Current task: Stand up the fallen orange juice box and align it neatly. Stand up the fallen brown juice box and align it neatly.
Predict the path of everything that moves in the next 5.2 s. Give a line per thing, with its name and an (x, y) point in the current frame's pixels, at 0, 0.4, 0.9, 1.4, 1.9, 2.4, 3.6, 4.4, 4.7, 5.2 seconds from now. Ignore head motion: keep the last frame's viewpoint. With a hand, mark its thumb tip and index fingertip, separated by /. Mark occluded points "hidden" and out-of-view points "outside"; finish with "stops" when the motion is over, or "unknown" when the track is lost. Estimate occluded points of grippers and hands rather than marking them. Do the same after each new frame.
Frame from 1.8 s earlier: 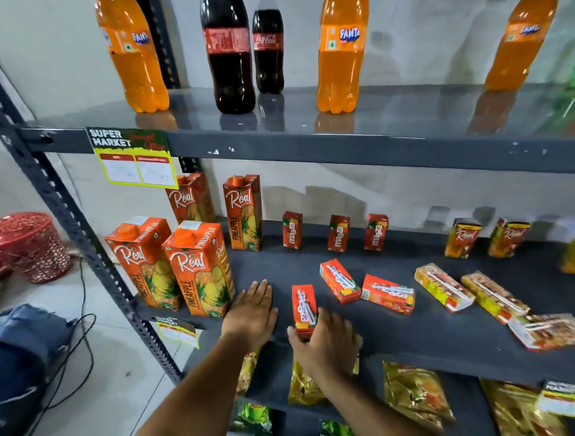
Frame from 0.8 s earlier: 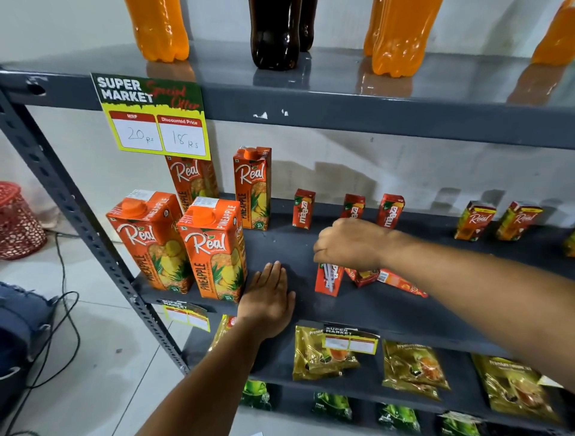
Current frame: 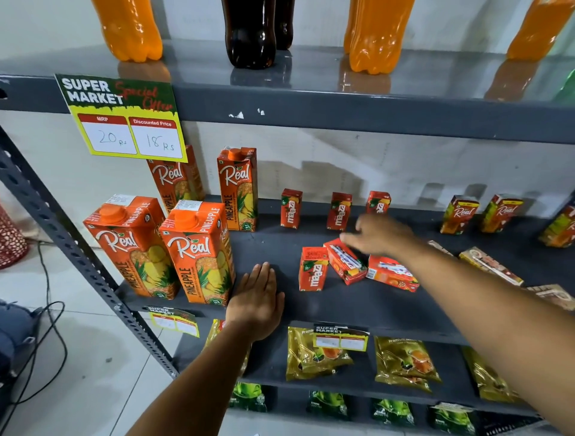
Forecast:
small orange Maaza juice box: (345, 261) (341, 256) (360, 272) stops
small brown Real juice box: (439, 248) (439, 248) (439, 248) (439, 248) (439, 248) (439, 248) (439, 248) (446, 263) (448, 258) (467, 274)
left hand: (282, 290)/(269, 264) (282, 291)/(270, 263) (283, 291)/(270, 264) (282, 290)/(270, 263) (283, 291)/(270, 265) (282, 289)/(270, 264) (281, 290)/(269, 265) (456, 337)/(440, 301) stops
right hand: (336, 235)/(362, 242) (340, 278)/(364, 265) (372, 256)/(346, 252) (366, 261)/(340, 248) (344, 257)/(365, 235) (409, 288)/(404, 263) (380, 261)/(416, 266) (452, 280)/(464, 273) (467, 275)/(464, 256) (488, 267)/(458, 261)

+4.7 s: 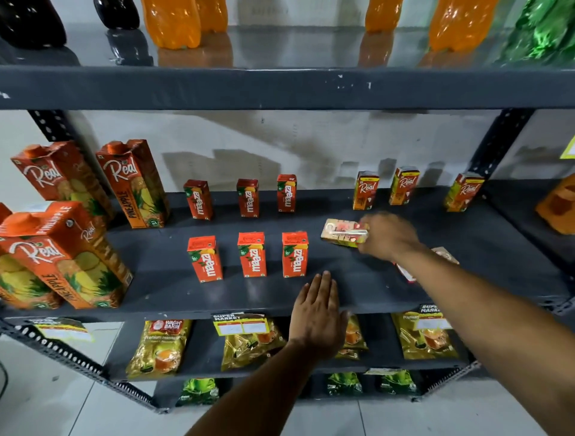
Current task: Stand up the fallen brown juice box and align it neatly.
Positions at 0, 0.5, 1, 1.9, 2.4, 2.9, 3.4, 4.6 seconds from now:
small brown Real juice box: (345, 233) (353, 242) (368, 250) (361, 248) stops
small brown Real juice box: (431, 262) (431, 262) (431, 262) (432, 263) (437, 270) (462, 235) (466, 240) (479, 238)
left hand: (348, 306)/(331, 274) (347, 307)/(332, 273) (353, 295)/(331, 277) (353, 284)/(330, 264) stops
right hand: (359, 247)/(358, 230) (370, 237)/(348, 235) (344, 238)/(375, 232) (443, 276)/(430, 247) (444, 277)/(429, 258) (429, 243)/(459, 241) (461, 239)/(448, 220) (401, 254)/(403, 239)

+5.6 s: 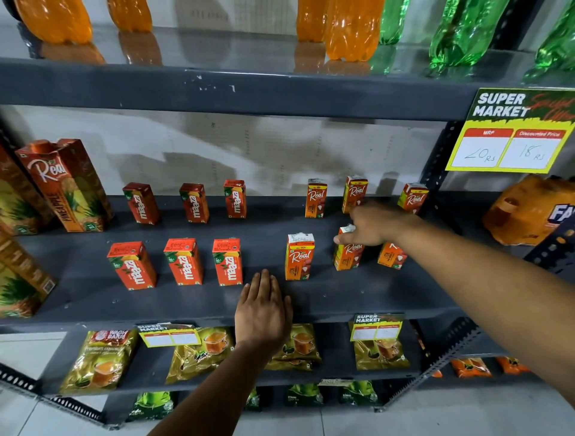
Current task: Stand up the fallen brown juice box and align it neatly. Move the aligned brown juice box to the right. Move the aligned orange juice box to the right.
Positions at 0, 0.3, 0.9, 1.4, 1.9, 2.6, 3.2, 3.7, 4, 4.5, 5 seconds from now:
small orange Maaza juice box: (132, 265) (132, 265) (132, 265) (132, 265) (132, 265) (132, 265) (132, 265) (132, 265) (132, 265) (133, 265) (162, 263)
small orange Maaza juice box: (227, 262) (227, 262) (227, 262) (227, 262) (227, 262) (227, 262) (227, 262) (227, 262) (227, 262) (230, 259) (211, 261)
small brown Real juice box: (299, 256) (299, 256) (312, 251) (325, 249) (383, 272) (395, 277) (397, 281) stops
small brown Real juice box: (349, 249) (351, 247) (351, 247) (350, 248) (410, 270) (421, 276) (424, 279) (424, 279) (424, 279) (424, 279) hidden
small brown Real juice box: (393, 253) (393, 253) (393, 246) (377, 246) (440, 267) (453, 275) (458, 274) (458, 274) (458, 274) hidden hidden
left hand: (287, 293)/(271, 271) (294, 292)/(267, 261) (324, 274)/(312, 252) (340, 273)/(333, 249) (400, 293)/(382, 272) (414, 303)/(392, 274) (411, 315)/(378, 256) (309, 338)/(283, 310) (98, 297)/(59, 289) (139, 293)/(136, 249) (167, 288)/(168, 259)
right hand: (334, 240)/(358, 233) (357, 222)/(373, 182) (390, 267)/(387, 250) (364, 272)/(365, 248) (417, 299)/(415, 273) (428, 304)/(426, 282) (470, 309)/(481, 253) (389, 356)/(390, 346) (304, 307)/(302, 279) (218, 276)/(225, 242) (195, 292)/(201, 267)

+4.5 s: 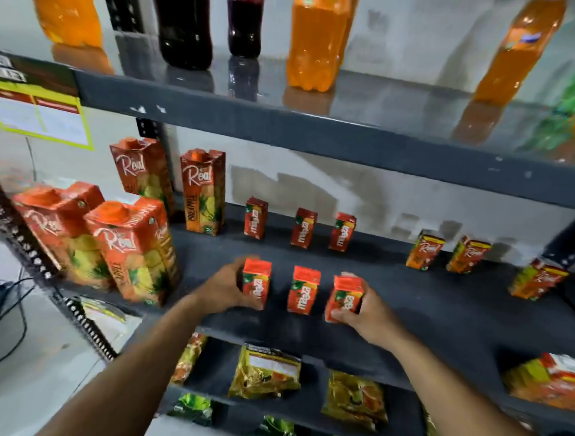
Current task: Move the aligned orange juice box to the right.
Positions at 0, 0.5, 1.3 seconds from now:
small orange Maaza juice box: (256, 282) (278, 285) (254, 305)
small orange Maaza juice box: (304, 289) (303, 292) (280, 313)
small orange Maaza juice box: (344, 298) (328, 297) (308, 320)
left hand: (257, 312)/(258, 266) (284, 314)/(286, 284) (261, 337)/(261, 302)
right hand: (331, 314)/(338, 279) (305, 324)/(312, 298) (280, 345)/(293, 319)

